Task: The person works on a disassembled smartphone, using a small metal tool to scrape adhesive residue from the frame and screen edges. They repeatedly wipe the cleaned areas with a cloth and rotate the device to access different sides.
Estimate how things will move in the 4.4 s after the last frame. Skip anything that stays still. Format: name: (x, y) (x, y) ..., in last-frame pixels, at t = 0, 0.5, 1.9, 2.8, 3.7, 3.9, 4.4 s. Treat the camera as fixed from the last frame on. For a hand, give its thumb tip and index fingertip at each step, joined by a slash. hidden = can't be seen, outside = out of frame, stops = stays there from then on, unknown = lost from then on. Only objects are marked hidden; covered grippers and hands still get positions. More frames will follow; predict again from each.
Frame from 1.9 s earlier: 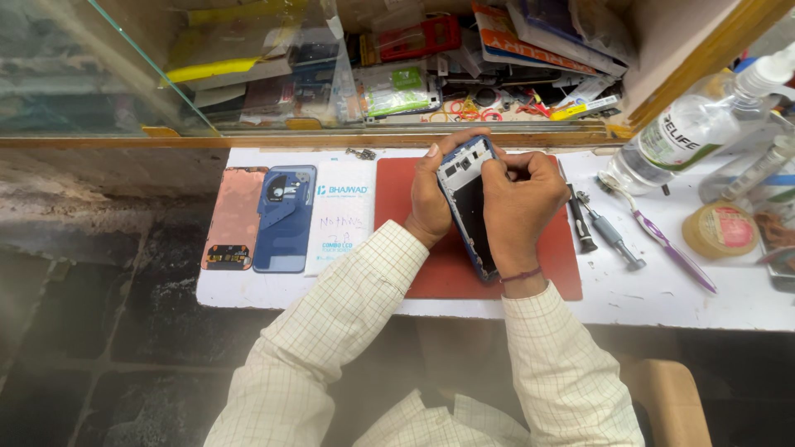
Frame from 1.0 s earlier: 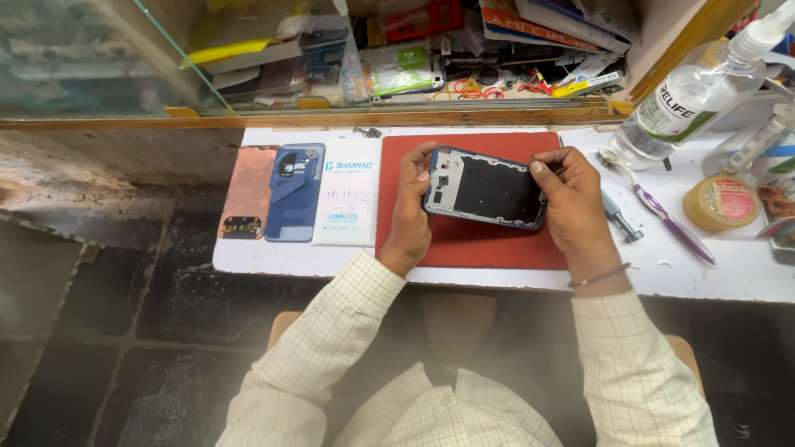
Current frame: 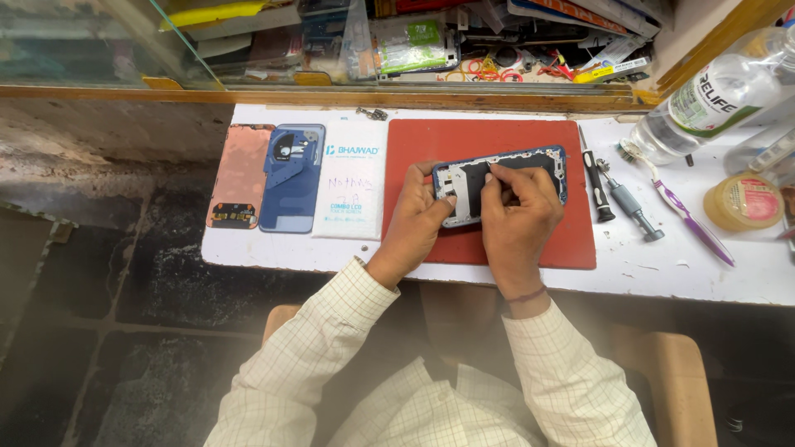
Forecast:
small metal scraper blade: (487, 168) (458, 173) hidden hidden hidden hidden hidden
right hand: (493, 177)/(494, 169) (460, 181)/(461, 171) (453, 181)/(454, 176) (455, 183)/(455, 177) (456, 184)/(456, 180) (458, 178)/(460, 173) (474, 179)/(475, 175)

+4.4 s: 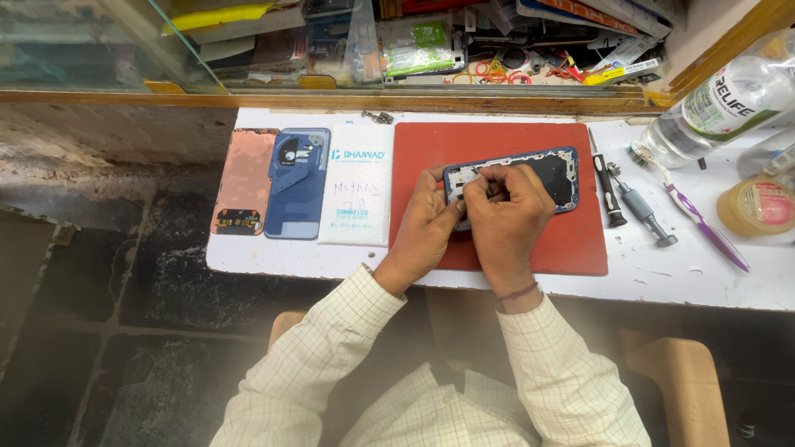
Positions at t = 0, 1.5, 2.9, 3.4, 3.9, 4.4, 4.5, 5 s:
small metal scraper blade: hidden (570, 158) (568, 158) hidden hidden hidden (570, 154) (464, 171)
right hand: (481, 179)/(483, 175) (582, 162)/(584, 158) (571, 160)/(575, 157) (455, 185)/(458, 181) (457, 187)/(456, 181) (556, 161)/(556, 157) (577, 155)/(581, 152) (473, 176)/(478, 169)

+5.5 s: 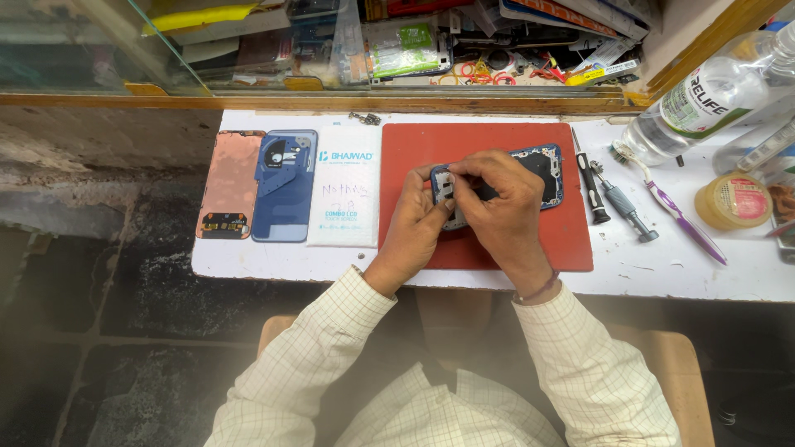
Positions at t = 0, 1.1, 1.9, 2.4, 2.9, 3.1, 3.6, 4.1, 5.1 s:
blue smartphone frame: (497, 187) (499, 185) (496, 188) (498, 187) (497, 187) (494, 172) (499, 155) (516, 165) (495, 171)
small metal scraper blade: (447, 170) (449, 169) (503, 156) (567, 146) (570, 154) (583, 147) (551, 131) (539, 111) (491, 135)
left hand: (451, 198)/(449, 173) (451, 197)/(449, 172) (451, 200)/(449, 173) (451, 202)/(450, 172) (448, 201)/(446, 171) (442, 199)/(431, 166) (462, 215)/(440, 179) (438, 105)/(465, 96) (457, 92)/(517, 90)
right hand: (457, 175)/(457, 166) (459, 172)/(459, 165) (511, 157)/(515, 153) (580, 144)/(581, 139) (584, 159)/(586, 154) (595, 158)/(598, 147) (553, 140)/(555, 134) (550, 117)/(547, 114) (500, 152)/(501, 135)

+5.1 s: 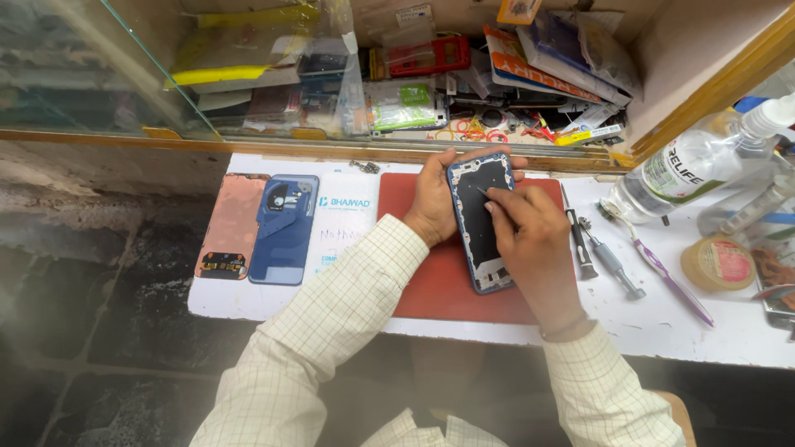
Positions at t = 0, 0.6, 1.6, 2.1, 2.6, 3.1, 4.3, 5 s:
small metal scraper blade: (482, 191) (465, 171) hidden hidden hidden hidden (492, 161) hidden
right hand: (491, 207)/(491, 192) (468, 179)/(472, 173) (459, 184)/(459, 176) (466, 174)/(471, 171) (458, 183)/(462, 177) (474, 174)/(479, 171) (492, 168)/(498, 167) (500, 165)/(505, 166)

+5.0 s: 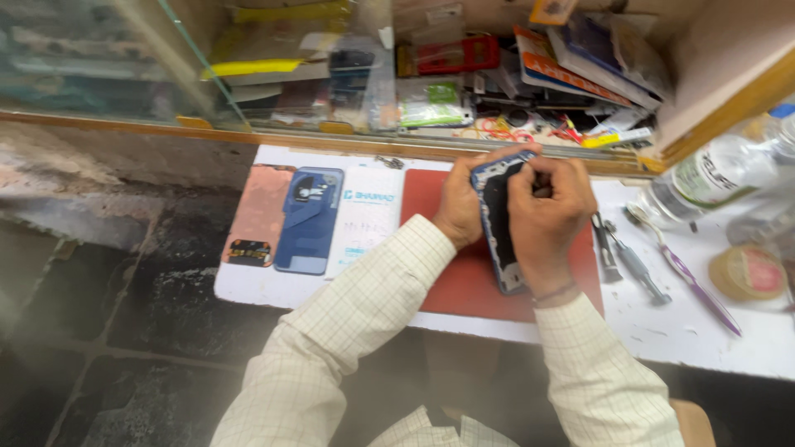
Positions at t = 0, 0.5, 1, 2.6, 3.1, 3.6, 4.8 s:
blue smartphone frame: (511, 222) (532, 213) (522, 180) hidden (494, 186) (494, 186) (510, 198)
left hand: (487, 159)/(531, 152) (526, 155)/(537, 146) (516, 133)/(534, 119) outside (371, 391)/(382, 363) (467, 343)/(472, 317) (523, 199)/(470, 175)
right hand: (524, 169)/(529, 170) (543, 178)/(541, 170) (512, 163)/(512, 156) unknown

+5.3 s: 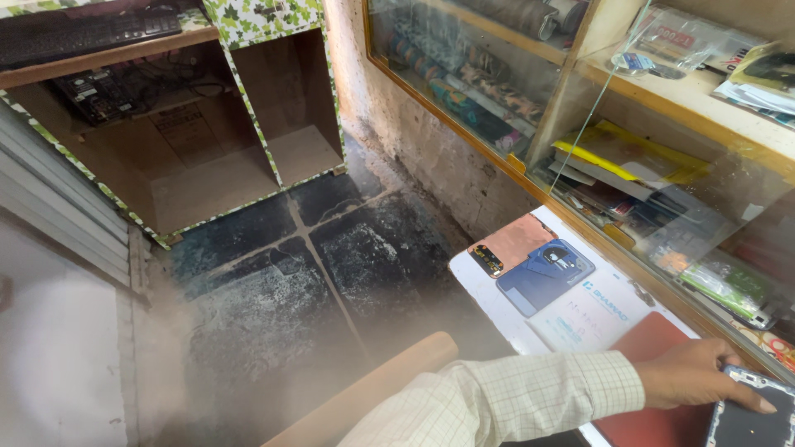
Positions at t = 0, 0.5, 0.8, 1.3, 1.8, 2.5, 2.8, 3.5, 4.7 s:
blue smartphone frame: (753, 416) outside (730, 424) (715, 419) (721, 418) (717, 417) (717, 416) (719, 417) (726, 420)
small metal scraper blade: hidden hidden outside outside (794, 382) (786, 380) (779, 374) (783, 378) hidden
left hand: (773, 413)/(747, 383) (754, 398)/(766, 392) (743, 376)/(760, 363) (739, 330)/outside (736, 335)/outside (728, 338)/outside stops

